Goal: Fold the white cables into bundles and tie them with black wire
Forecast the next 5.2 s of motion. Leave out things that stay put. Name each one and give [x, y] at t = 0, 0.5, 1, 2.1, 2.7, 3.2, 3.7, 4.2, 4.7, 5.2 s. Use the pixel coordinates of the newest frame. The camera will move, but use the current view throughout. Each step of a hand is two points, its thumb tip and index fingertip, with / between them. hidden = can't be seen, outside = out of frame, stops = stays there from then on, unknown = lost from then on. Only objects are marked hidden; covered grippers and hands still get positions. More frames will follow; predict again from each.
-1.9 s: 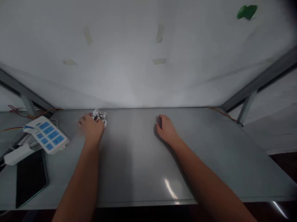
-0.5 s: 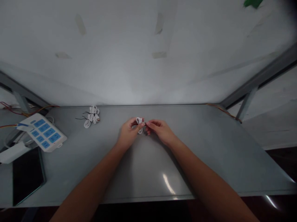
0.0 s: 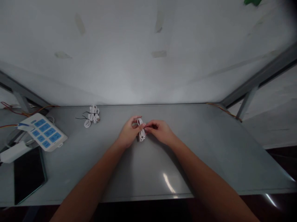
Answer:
white cable: [141, 130] [148, 124] [147, 124] [151, 130] [144, 120] [142, 127] [180, 111] [183, 112] stops
white cable: [96, 118] [96, 118] [96, 118] [96, 118] [96, 118] [96, 118] [98, 114] [145, 122] [145, 124] [145, 127]
black wire tie: [147, 123] [148, 123] [150, 123] hidden [194, 136] [196, 139] stops
left hand: [146, 123]/[142, 117] [145, 131]/[151, 129] [146, 123]/[152, 134] [151, 129]/[149, 139] [145, 122]/[146, 128] [146, 126]/[146, 123] [103, 118]/[97, 115] [145, 121]/[144, 122] [145, 123]/[147, 124] [146, 128]/[148, 127]
right hand: [144, 129]/[144, 129] [151, 121]/[151, 123] [151, 121]/[151, 123] [155, 117]/[157, 120] [192, 127]/[192, 127] [145, 124]/[141, 122] [176, 113]/[175, 108] [147, 122]/[145, 123] [148, 123]/[148, 122] [147, 125]/[149, 124]

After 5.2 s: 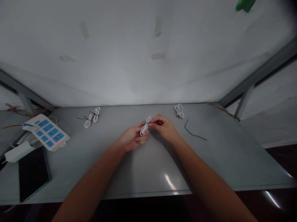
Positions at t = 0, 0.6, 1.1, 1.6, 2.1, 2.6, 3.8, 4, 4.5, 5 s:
white cable: [146, 126] [147, 125] [148, 120] [146, 127] [134, 124] [150, 126] [172, 110] stops
white cable: [97, 114] [97, 114] [97, 114] [97, 114] [97, 114] [97, 114] [135, 118] [149, 123] [155, 127] [150, 127]
black wire tie: [148, 124] [149, 125] [151, 122] [150, 122] [159, 113] [181, 130] stops
black wire tie: [94, 113] [94, 113] [94, 113] [94, 113] [94, 113] [94, 113] [136, 115] [150, 119] [153, 127] [151, 127]
left hand: [147, 128]/[148, 127] [141, 117]/[138, 114] [140, 117]/[140, 112] [148, 122]/[149, 123] [139, 119]/[136, 121] [147, 122]/[149, 126] [133, 120]/[134, 118] [143, 126]/[147, 123] [147, 129]/[152, 132] [149, 130]/[149, 127]
right hand: [148, 124]/[150, 123] [151, 125]/[150, 127] [153, 122]/[153, 125] [152, 122]/[152, 126] [168, 114]/[169, 115] [173, 115]/[171, 118] [153, 120]/[152, 121] [152, 118]/[150, 124] [152, 128]/[151, 131] [149, 129]/[150, 128]

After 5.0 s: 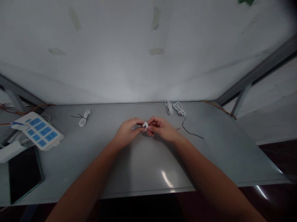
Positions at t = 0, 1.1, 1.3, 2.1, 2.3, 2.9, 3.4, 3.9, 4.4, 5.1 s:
white cable: [145, 126] [145, 125] [144, 126] [142, 125] [143, 123] [139, 121] [148, 126] [156, 112] [157, 110] [160, 111]
white cable: [84, 118] [84, 118] [84, 118] [84, 118] [84, 118] [84, 118] [84, 118] [88, 113] [126, 115] [144, 122]
black wire tie: [148, 126] [149, 123] [147, 123] [146, 122] [147, 123] [180, 121] [172, 146] stops
black wire tie: [79, 116] [79, 116] [79, 116] [79, 116] [79, 116] [79, 116] [79, 116] hidden hidden [149, 118]
left hand: [146, 128]/[146, 126] [149, 126]/[146, 117] [145, 122]/[141, 115] [145, 122]/[147, 123] [149, 126]/[147, 128] [144, 121]/[143, 127] [146, 129]/[147, 128] [99, 116]/[90, 112] [124, 119]/[124, 114] [145, 122]/[142, 118]
right hand: [146, 128]/[147, 127] [148, 124]/[149, 125] [148, 124]/[148, 126] [147, 125]/[147, 127] [148, 123]/[149, 125] [177, 116]/[180, 117] [150, 127]/[146, 118] [161, 117]/[155, 110] [154, 120]/[151, 112] [147, 124]/[146, 122]

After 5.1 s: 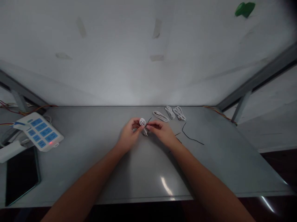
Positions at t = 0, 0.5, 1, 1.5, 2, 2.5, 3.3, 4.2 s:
white cable: [143, 126] [144, 132] [147, 125] [148, 128] [147, 136] [140, 128] [138, 127] [139, 132]
black wire tie: [148, 122] [150, 127] [152, 125] [150, 128] [149, 128] [152, 120] hidden [185, 150]
left hand: [145, 126]/[142, 122] [147, 127]/[144, 121] [142, 123]/[150, 131] [146, 126]/[148, 120] [155, 140]/[150, 120] [141, 126]/[142, 121] [140, 125]/[140, 120] [140, 132]/[143, 127]
right hand: [146, 128]/[146, 126] [147, 131]/[148, 132] [152, 125]/[152, 127] [151, 125]/[152, 127] [148, 128]/[148, 129] [159, 119]/[161, 121] [158, 131]/[153, 129] [150, 140]/[142, 139]

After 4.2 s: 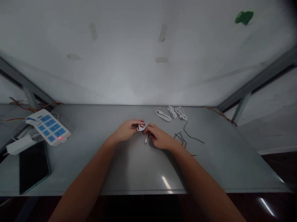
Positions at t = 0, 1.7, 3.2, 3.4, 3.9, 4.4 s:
white cable: [143, 129] [144, 122] [139, 132] [143, 128] [141, 128] [140, 128]
left hand: [143, 129]/[146, 125] [132, 115]/[130, 111] [115, 108]/[112, 109] [128, 114]/[126, 112] [138, 126]/[140, 126] [138, 126]/[139, 125]
right hand: [152, 137]/[145, 136] [155, 125]/[158, 122] [174, 106]/[175, 107] [162, 114]/[163, 114] [149, 125]/[150, 125] [148, 126]/[149, 125]

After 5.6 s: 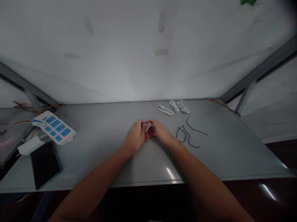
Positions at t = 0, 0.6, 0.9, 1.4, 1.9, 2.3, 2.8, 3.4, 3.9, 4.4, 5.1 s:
white cable: [148, 128] [148, 128] [147, 125] [147, 124] [142, 125] [141, 124] [143, 125] [143, 124] [143, 125] [142, 121] [144, 119]
black wire tie: [179, 129] [179, 129] [179, 129] [179, 129] [177, 132] [167, 128] [171, 128] [171, 129] [172, 129] [159, 130] [158, 122]
left hand: [145, 125]/[146, 125] [147, 122]/[149, 123] [144, 119]/[146, 120] [147, 122]/[147, 119] [142, 126]/[142, 122] [141, 123]/[141, 121] [142, 124]/[142, 121] [141, 124]/[143, 121] [140, 123]/[143, 122] [139, 120]/[141, 118] [140, 118]/[139, 114]
right hand: [146, 123]/[145, 125] [149, 117]/[146, 125] [149, 116]/[149, 121] [155, 118]/[156, 120] [180, 131]/[177, 130] [169, 127]/[168, 130] [176, 124]/[174, 122] [182, 133]/[182, 135] [180, 129]/[179, 125] [166, 129]/[161, 132] [160, 127]/[160, 127]

